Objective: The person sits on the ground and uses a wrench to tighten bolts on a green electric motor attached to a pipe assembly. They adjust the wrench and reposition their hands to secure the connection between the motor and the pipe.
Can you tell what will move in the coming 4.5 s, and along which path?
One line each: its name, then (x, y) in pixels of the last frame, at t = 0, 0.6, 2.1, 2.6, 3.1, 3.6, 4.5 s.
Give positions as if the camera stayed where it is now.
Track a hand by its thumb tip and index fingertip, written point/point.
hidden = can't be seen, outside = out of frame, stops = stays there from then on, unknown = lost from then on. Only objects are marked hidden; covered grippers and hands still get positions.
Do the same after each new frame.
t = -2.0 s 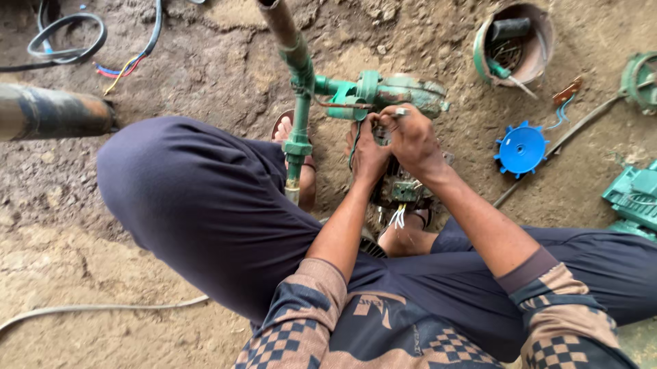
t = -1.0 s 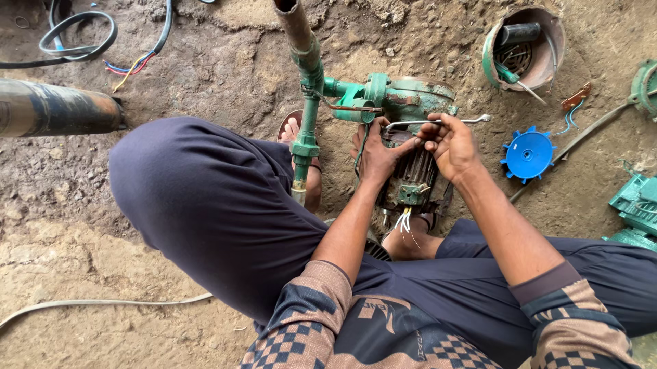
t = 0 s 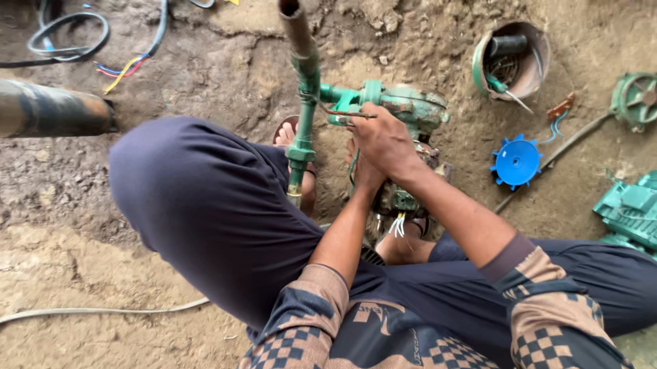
silver ring wrench: (361, 120) (423, 108) (377, 111) (430, 123) (352, 136) (349, 137) (428, 126)
right hand: (356, 127)/(358, 121) (409, 111)/(407, 109) (378, 104)/(381, 106) (437, 118)/(432, 118) (331, 154)/(330, 145) (349, 138)/(340, 127) (438, 118)/(428, 120)

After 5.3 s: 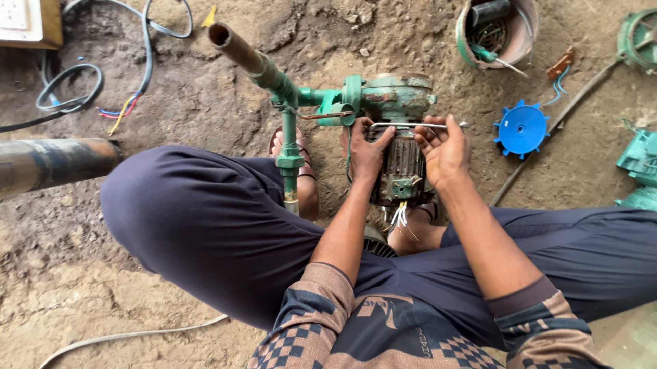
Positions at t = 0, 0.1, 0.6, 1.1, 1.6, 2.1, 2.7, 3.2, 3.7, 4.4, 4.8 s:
silver ring wrench: (418, 125) (418, 124) (422, 123) (418, 123) (419, 125) (397, 128) (342, 131) (337, 127) (348, 138) (419, 120) (419, 123)
right hand: (454, 116)/(438, 121) (452, 116)/(435, 121) (448, 114)/(436, 119) (445, 112)/(436, 118) (449, 114)/(439, 118) (385, 131)/(380, 132) (319, 140)/(323, 128) (313, 140)/(321, 127) (334, 153)/(339, 142) (461, 106)/(446, 116) (457, 108)/(442, 116)

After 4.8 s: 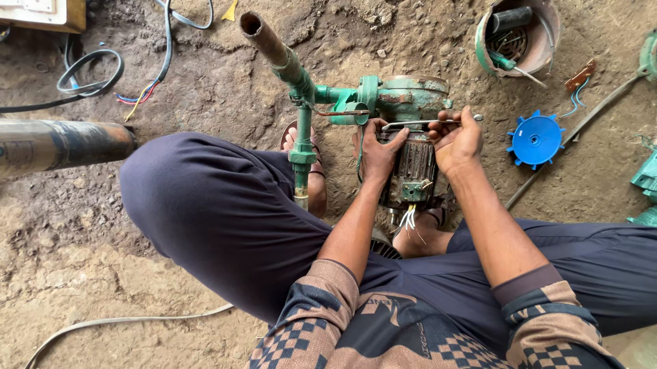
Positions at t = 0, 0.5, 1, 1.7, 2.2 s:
silver ring wrench: (431, 121) (428, 123) (361, 115) (447, 113) (433, 121)
right hand: (471, 107)/(455, 116) (443, 115)/(432, 120) (336, 120)/(346, 102) (499, 104)/(474, 109) (479, 118)/(463, 120)

